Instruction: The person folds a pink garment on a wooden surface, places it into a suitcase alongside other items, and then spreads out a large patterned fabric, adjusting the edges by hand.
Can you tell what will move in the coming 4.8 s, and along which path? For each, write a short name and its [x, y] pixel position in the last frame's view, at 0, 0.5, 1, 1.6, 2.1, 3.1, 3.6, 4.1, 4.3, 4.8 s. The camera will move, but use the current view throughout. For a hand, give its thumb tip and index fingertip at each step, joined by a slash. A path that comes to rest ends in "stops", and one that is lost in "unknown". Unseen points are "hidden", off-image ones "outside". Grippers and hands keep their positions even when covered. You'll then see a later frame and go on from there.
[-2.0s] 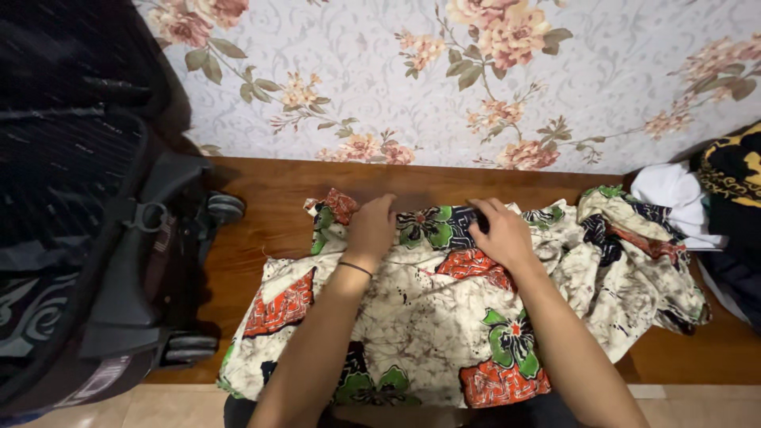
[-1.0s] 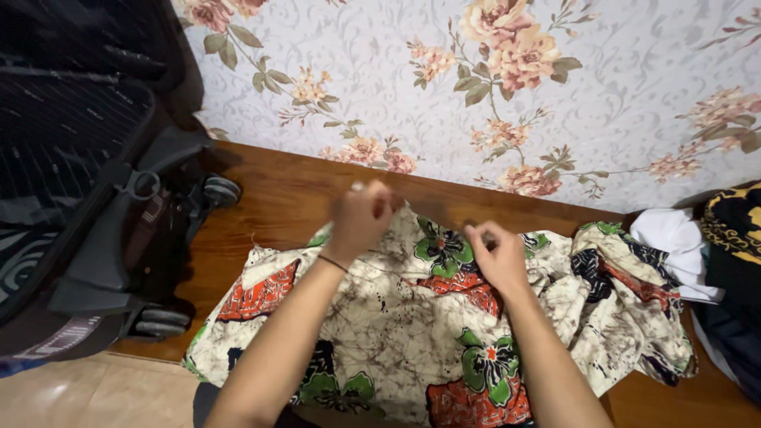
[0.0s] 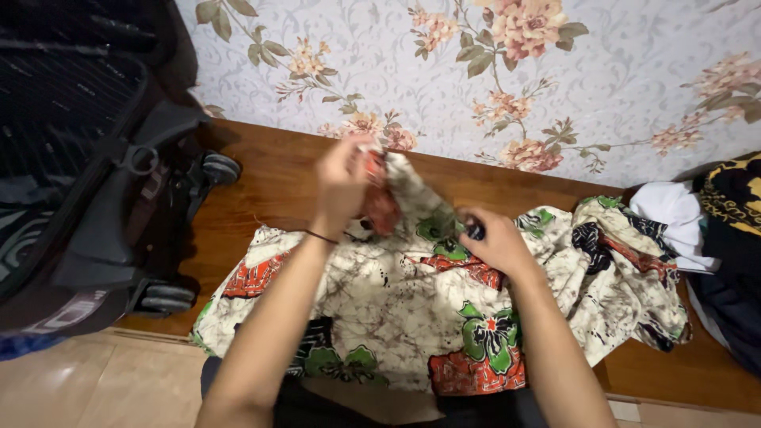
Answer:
cream batik garment with red, black and green pattern: [434, 291] [432, 300] [431, 302] [427, 298] [437, 291] [429, 291] [395, 270] [434, 248] [448, 273] [447, 277]
left hand: [363, 156]/[373, 147] [406, 224]/[406, 198] [385, 198]/[384, 210] [320, 132]/[329, 132] [383, 175]/[382, 175] [332, 154]/[335, 147] [63, 7]/outside [157, 11]/[159, 16] [333, 138]/[309, 77] [357, 198]/[342, 162]
right hand: [466, 235]/[467, 212] [468, 249]/[471, 243] [449, 242]/[451, 224] [454, 250]/[455, 223] [455, 212]/[459, 214] [496, 214]/[495, 212] [545, 280]/[547, 268] [725, 232]/[726, 238] [561, 223]/[576, 206] [494, 224]/[512, 199]

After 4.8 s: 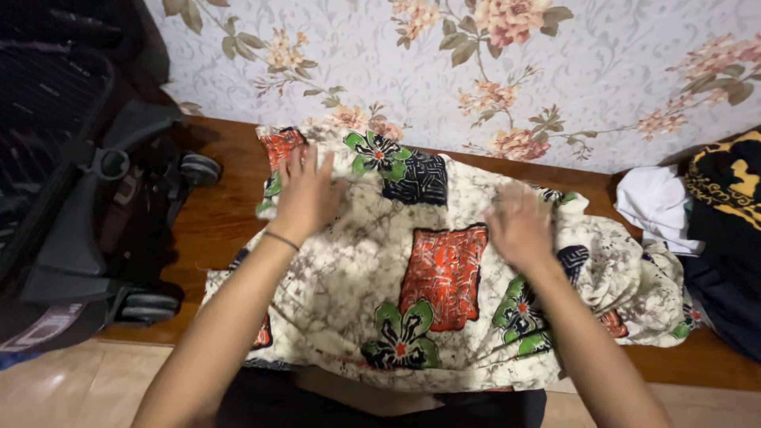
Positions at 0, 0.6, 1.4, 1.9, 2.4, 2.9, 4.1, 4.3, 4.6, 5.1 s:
cream batik garment with red, black and green pattern: [440, 267] [438, 255] [432, 256] [437, 259] [436, 280] [428, 265] [403, 250] [394, 247] [386, 246] [388, 243]
left hand: [347, 190]/[330, 153] [376, 245]/[350, 209] [383, 214]/[373, 209] [349, 254]/[348, 247] [335, 282]/[338, 244] [316, 208]/[302, 174] [508, 215]/[517, 192] [555, 216]/[566, 194] [558, 230]/[558, 208] [552, 223]/[532, 224]
right hand: [485, 212]/[503, 187] [445, 288]/[461, 242] [431, 320]/[434, 294] [501, 267]/[503, 261] [530, 296]/[526, 276] [589, 269]/[642, 249] [663, 235]/[675, 232] [688, 235]/[675, 244] [628, 256]/[633, 258] [581, 248]/[597, 253]

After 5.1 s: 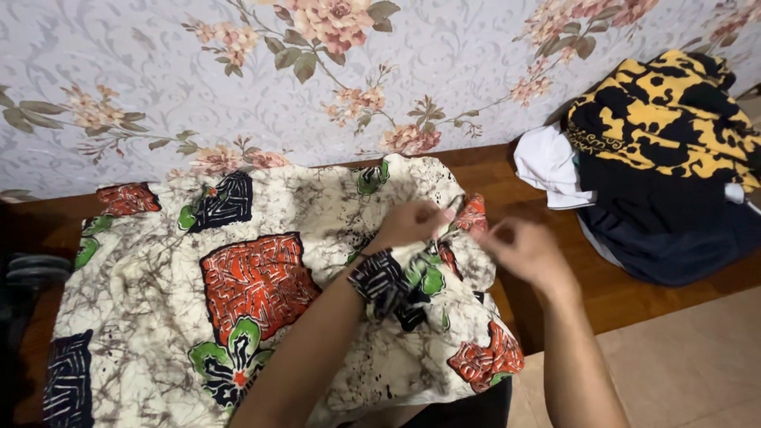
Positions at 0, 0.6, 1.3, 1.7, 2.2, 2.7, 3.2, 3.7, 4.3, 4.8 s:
cream batik garment with red, black and green pattern: [291, 291] [289, 290] [281, 290] [296, 291] [315, 281] [317, 289] [312, 286] [310, 293] [298, 299] [307, 299]
left hand: [448, 219]/[434, 223] [447, 178]/[453, 192] [455, 183]/[475, 172] [455, 203]/[474, 175] [437, 237]/[418, 198] [415, 219]/[398, 187] [497, 255]/[492, 257] [460, 207]/[457, 172] [423, 234]/[412, 202] [423, 254]/[424, 243]
right hand: [477, 238]/[494, 236] [483, 243]/[509, 223] [443, 289]/[487, 231] [575, 245]/[557, 215] [675, 222]/[656, 195] [634, 237]/[610, 226] [669, 261]/[630, 252] [657, 260]/[683, 244] [496, 208]/[502, 200] [460, 206]/[453, 202]

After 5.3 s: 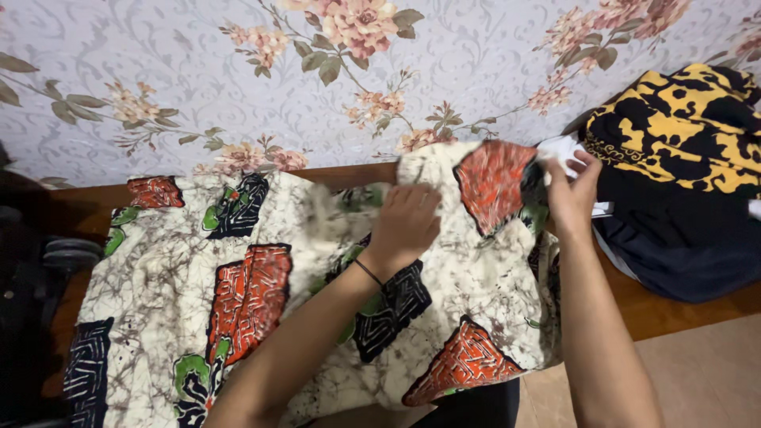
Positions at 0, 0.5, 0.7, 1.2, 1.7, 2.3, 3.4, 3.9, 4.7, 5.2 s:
left hand: [438, 221]/[437, 201] [386, 210]/[363, 195] [405, 209]/[395, 185] [383, 202]/[365, 191] [385, 206]/[384, 197] [403, 211]/[388, 210] [406, 194]/[401, 186] [430, 219]/[409, 167] [394, 208]/[404, 185] [392, 209]/[404, 187]
right hand: [548, 165]/[560, 160] [536, 247]/[550, 229] [531, 257]/[542, 250] [576, 254]/[568, 243] [500, 215]/[505, 199] [414, 202]/[422, 195] [460, 175]/[456, 167] [481, 162]/[478, 153] [428, 204]/[428, 194] [452, 202]/[456, 194]

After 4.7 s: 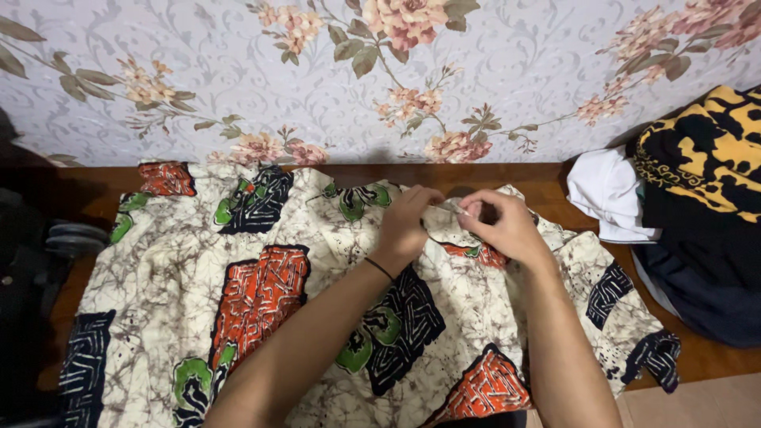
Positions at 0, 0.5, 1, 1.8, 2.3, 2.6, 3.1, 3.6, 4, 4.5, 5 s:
cream batik garment with red, black and green pattern: [351, 303] [349, 302] [349, 304] [352, 299] [350, 299] [350, 300] [355, 303] [365, 313] [385, 317] [372, 315] [372, 343]
left hand: [425, 219]/[439, 196] [423, 220]/[439, 198] [435, 205]/[438, 187] [418, 206]/[421, 191] [421, 208]/[424, 199] [428, 204]/[429, 196] [401, 197]/[400, 195] [275, 180]/[279, 175] [164, 175]/[166, 173] [142, 155]/[116, 143] [288, 261]/[282, 260]
right hand: [463, 218]/[464, 207] [486, 216]/[491, 208] [447, 226]/[451, 198] [600, 173]/[610, 166] [534, 193]/[555, 177] [483, 198]/[506, 164] [467, 200]/[472, 195] [522, 182]/[526, 182] [489, 196]/[509, 178] [345, 263]/[356, 218] [319, 239]/[315, 214]

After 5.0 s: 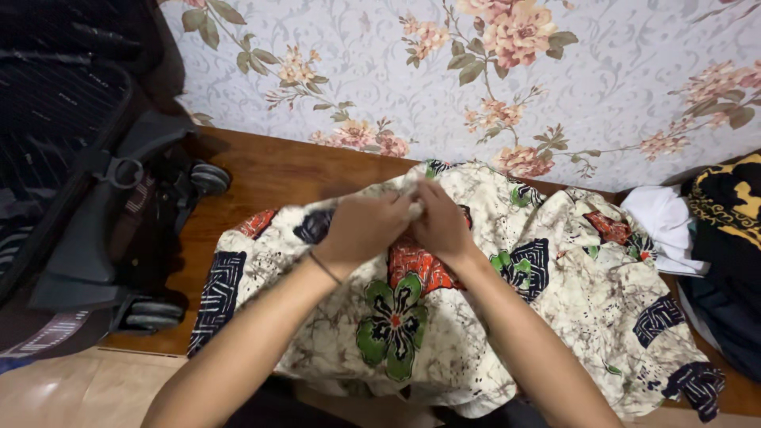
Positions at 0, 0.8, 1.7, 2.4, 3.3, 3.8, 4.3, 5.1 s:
cream batik garment with red, black and green pattern: [452, 297] [448, 278] [438, 275] [441, 281] [451, 274] [458, 266] [459, 270] [447, 258]
left hand: [403, 211]/[397, 210] [320, 202]/[317, 177] [286, 184]/[297, 155] [334, 259]/[331, 233] [315, 249]/[307, 238] [344, 200]/[339, 192] [316, 233]/[305, 230] [320, 268]/[310, 256]
right hand: [417, 207]/[420, 185] [487, 239]/[514, 209] [426, 215]/[423, 176] [475, 273]/[485, 259] [480, 282]/[488, 273] [506, 226]/[516, 217] [492, 260]/[501, 247] [342, 271]/[341, 250]

